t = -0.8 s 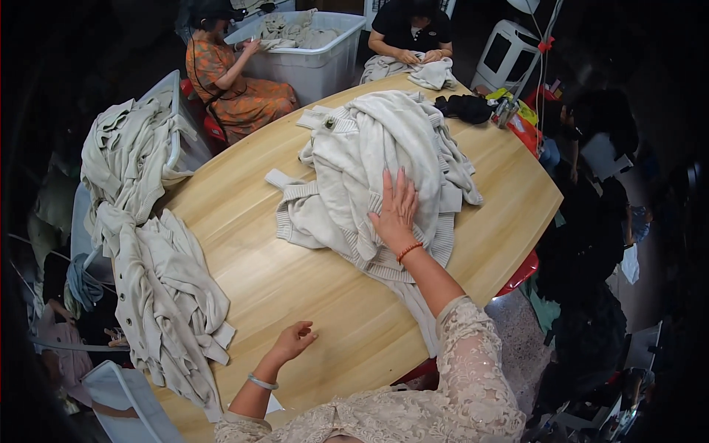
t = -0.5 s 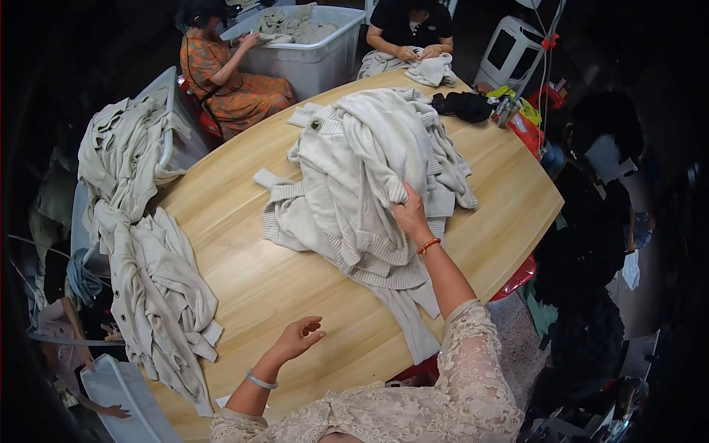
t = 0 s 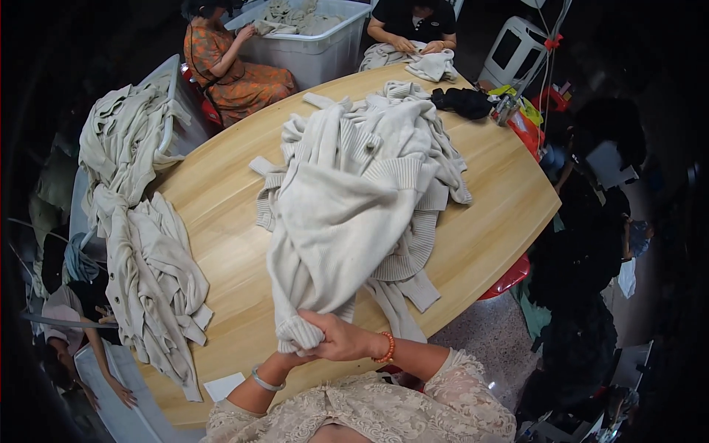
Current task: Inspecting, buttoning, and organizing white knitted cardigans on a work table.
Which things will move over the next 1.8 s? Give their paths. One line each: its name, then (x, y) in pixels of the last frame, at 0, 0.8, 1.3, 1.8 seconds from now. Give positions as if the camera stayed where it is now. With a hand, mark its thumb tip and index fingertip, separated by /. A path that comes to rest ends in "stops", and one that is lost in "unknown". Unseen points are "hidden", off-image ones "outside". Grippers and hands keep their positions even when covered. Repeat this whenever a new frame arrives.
white knitted cardigan: (338, 227) (288, 303) (267, 314) (280, 328)
left hand: (327, 354)/(326, 330) (271, 380)/(254, 361) (207, 328)/(204, 320) (214, 360)/(217, 354)
right hand: (303, 349)/(288, 320) (286, 275)/(299, 239) (265, 258)/(268, 245) (386, 296)/(383, 289)

